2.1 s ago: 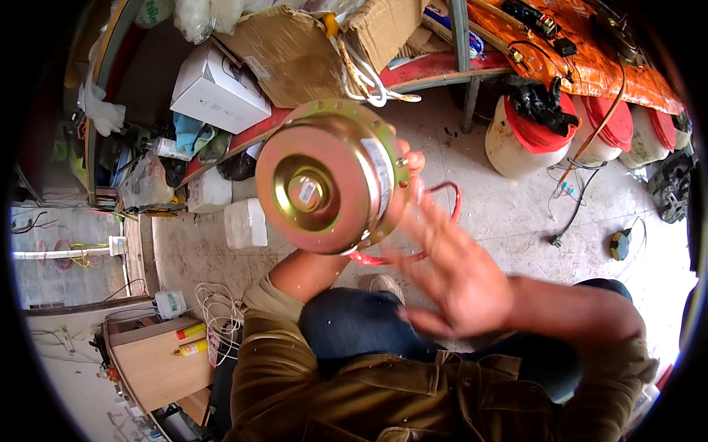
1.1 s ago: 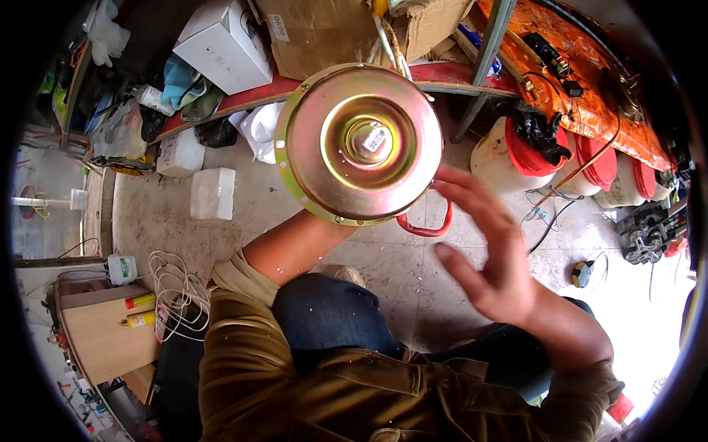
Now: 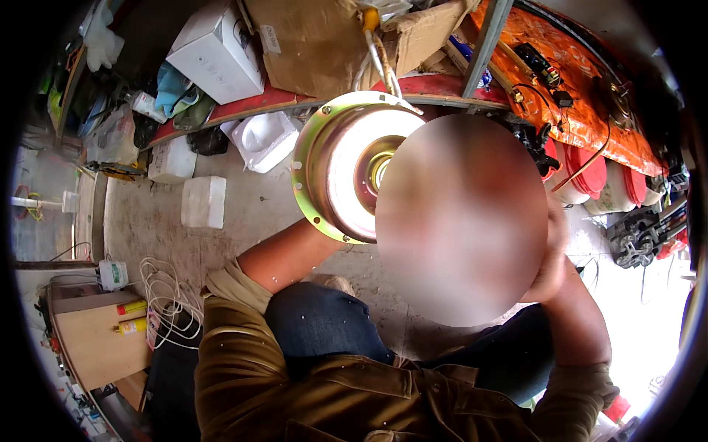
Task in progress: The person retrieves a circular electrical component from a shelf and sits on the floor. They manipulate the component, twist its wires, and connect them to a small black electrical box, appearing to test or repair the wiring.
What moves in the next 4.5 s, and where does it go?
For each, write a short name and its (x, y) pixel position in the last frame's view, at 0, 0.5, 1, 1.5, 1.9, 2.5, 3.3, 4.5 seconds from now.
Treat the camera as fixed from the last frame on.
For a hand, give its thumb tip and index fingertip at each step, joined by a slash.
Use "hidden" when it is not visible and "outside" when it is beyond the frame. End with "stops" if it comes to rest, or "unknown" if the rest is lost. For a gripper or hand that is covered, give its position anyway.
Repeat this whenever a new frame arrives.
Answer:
round brass-colored motor with red-sleeved wires: (367, 168) (396, 197) (504, 245) (506, 300) (479, 285) (477, 265) (489, 293) (481, 288)
left hand: (381, 156)/(405, 130) (404, 181)/(425, 158) (508, 268)/(531, 245) (511, 321)/(521, 297) (475, 309)/(486, 286) (481, 300)/(488, 277) (474, 321)/(505, 302) (470, 312)/(502, 288)
right hand: (452, 262)/(465, 220) (493, 266)/(491, 245) (563, 263)/(569, 270) (569, 321)/(588, 310) (555, 317)/(578, 305) (548, 327)/(550, 330) (552, 325)/(560, 324) (549, 326)/(557, 322)

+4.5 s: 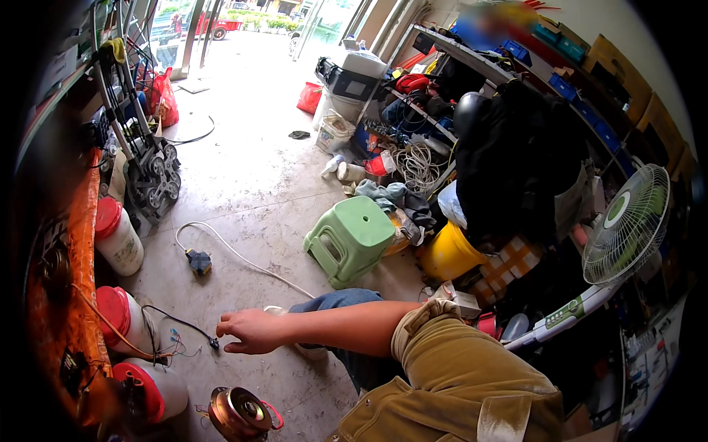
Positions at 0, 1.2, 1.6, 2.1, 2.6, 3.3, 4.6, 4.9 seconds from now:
left hand: (260, 410)/(230, 398) (247, 407)/(222, 396) (245, 398)/(230, 389) (223, 405)/(229, 399) (216, 408)/(224, 399) (215, 408)/(225, 398) (222, 406)/(225, 401) (226, 406)/(223, 403)
right hand: (231, 350)/(226, 337) (234, 326)/(220, 295) (251, 287)/(251, 244) (233, 298)/(225, 262) (224, 316)/(216, 292) (229, 318)/(221, 299) (228, 324)/(219, 306) (228, 325)/(220, 306)

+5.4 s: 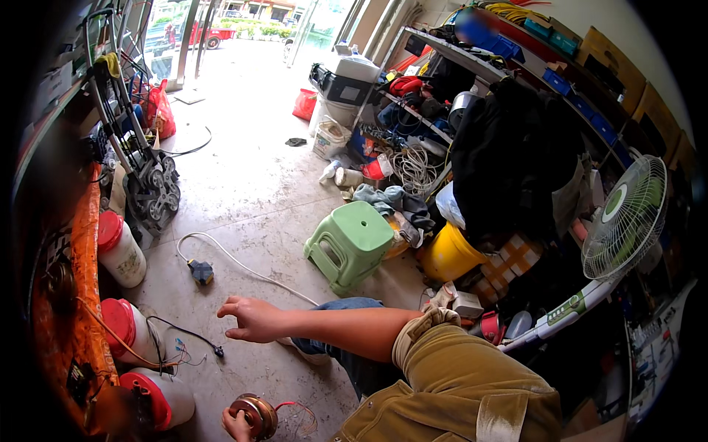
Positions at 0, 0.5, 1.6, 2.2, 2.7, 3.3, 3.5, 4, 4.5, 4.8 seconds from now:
round brass-colored motor with red-sleeved wires: (253, 417) (255, 417) (256, 415) (255, 415) (256, 415) (255, 415) (255, 416) (255, 420) (247, 409) (239, 412)
left hand: (238, 410)/(230, 407) (240, 410)/(231, 407) (244, 411)/(233, 406) (243, 411)/(231, 406) (243, 411)/(230, 405) (243, 412)/(230, 406) (243, 412)/(231, 405) (244, 415)/(230, 408) (234, 395)/(230, 392) (221, 412)/(221, 405)
right hand: (230, 335)/(222, 315) (233, 336)/(223, 317) (235, 335)/(226, 318) (236, 337)/(227, 320) (235, 339)/(226, 321) (234, 339)/(225, 321) (234, 339)/(224, 322) (225, 344)/(216, 327) (230, 326)/(225, 310) (241, 370)/(225, 358)

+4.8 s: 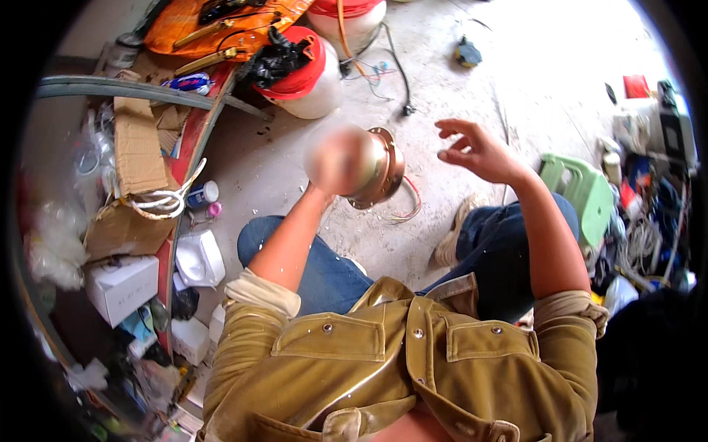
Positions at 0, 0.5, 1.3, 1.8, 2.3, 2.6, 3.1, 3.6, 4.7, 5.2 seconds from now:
round brass-colored motor with red-sleeved wires: (371, 167) (471, 146) (535, 129) (529, 156) (489, 148) (449, 130) (444, 137) (452, 136) stops
left hand: (353, 147)/(360, 142) (462, 116)/(449, 81) (577, 84)/(552, 59) (553, 126)/(557, 114) (519, 166)/(519, 162) (470, 141)/(471, 138) (457, 140)/(465, 132) (433, 101)/(437, 89) (513, 1)/outside outside
right hand: (444, 151)/(440, 124) (526, 122)/(445, 115) (515, 67)/(464, 85) (478, 69)/(461, 92) (533, 49)/(522, 42) (544, 52)/(531, 44) (501, 41)/(485, 36) (472, 40)/(459, 34) (517, 7)/(502, 3) (531, 11)/(514, 10)

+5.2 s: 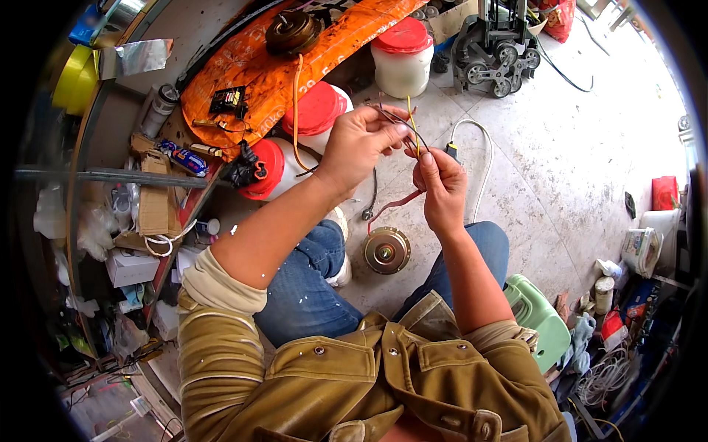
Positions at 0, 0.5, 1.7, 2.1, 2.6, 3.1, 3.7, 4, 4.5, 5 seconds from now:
left hand: (403, 127)/(405, 115) (375, 108)/(387, 116) (409, 161)/(402, 167) (397, 134)/(390, 144) (365, 116)/(367, 124) (330, 98)/(334, 100) (316, 218)/(313, 215) (320, 212)/(318, 208) (348, 223)/(345, 220) (225, 128)/(226, 124)
right hand: (424, 154)/(407, 154) (428, 185)/(415, 178) (417, 186)/(408, 193) (430, 181)/(419, 191) (438, 176)/(426, 186) (463, 172)/(450, 172) (473, 176)/(462, 175) (474, 182)/(464, 181) (464, 181)/(456, 180) (453, 184)/(447, 176)

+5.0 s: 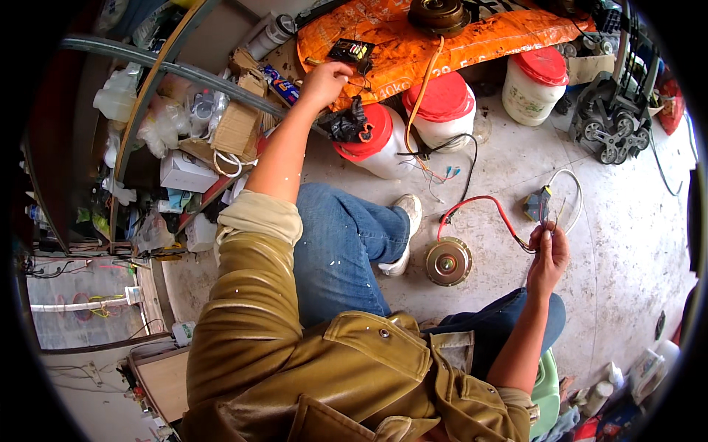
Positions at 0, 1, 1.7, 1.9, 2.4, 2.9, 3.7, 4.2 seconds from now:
small black box capacitor with leads: (363, 66) (524, 174) (530, 193) (528, 208) (515, 242) (504, 241) (516, 223) (513, 253)
left hand: (346, 76)/(348, 73) (503, 126)/(508, 133) (530, 164)/(531, 172) (530, 178)/(532, 188) (531, 207)/(528, 215) (531, 221)/(531, 217) (525, 205)/(522, 204) (535, 218)/(534, 216)
right hand: (548, 232)/(545, 222) (552, 234)/(544, 226) (536, 220)/(538, 208) (528, 221)/(538, 206) (539, 226)/(537, 222) (527, 232)/(514, 232) (577, 238)/(606, 234) (532, 228)/(516, 232)

